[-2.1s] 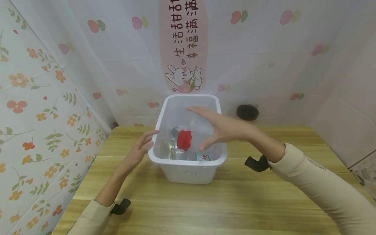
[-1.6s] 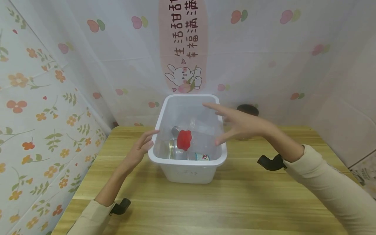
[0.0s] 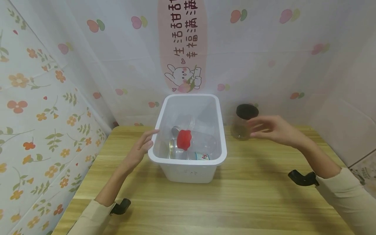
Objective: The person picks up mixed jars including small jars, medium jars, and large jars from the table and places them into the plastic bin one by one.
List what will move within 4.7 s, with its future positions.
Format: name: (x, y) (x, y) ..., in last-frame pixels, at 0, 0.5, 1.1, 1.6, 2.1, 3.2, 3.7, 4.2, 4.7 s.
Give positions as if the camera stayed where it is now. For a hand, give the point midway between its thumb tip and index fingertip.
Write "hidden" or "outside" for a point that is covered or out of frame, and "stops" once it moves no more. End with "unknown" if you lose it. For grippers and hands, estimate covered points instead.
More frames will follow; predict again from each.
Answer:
right hand: (253, 130) (259, 130) (264, 128) (265, 126) (262, 116) (254, 111) (248, 111) stops

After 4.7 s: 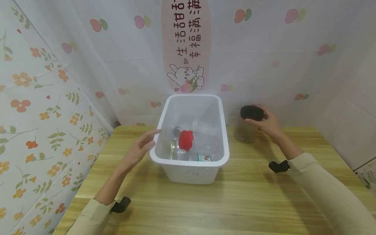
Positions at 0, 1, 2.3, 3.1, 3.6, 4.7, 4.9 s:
clear jar with black lid: (248, 124) (253, 123) (249, 118) (244, 115) (242, 112) (238, 106) (238, 104)
right hand: (253, 113) (257, 111) (251, 108) (243, 107) (240, 104) (235, 99) (235, 97)

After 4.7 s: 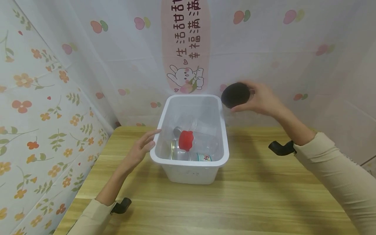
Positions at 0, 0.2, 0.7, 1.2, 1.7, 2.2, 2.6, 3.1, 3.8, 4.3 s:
clear jar with black lid: (237, 106) (237, 104) (235, 100) (228, 92) (220, 89) (212, 90) (205, 92) (202, 95) (200, 98) (197, 99)
right hand: (235, 99) (235, 97) (231, 92) (223, 84) (213, 81) (203, 81) (196, 84) (192, 88) (190, 89) (187, 93)

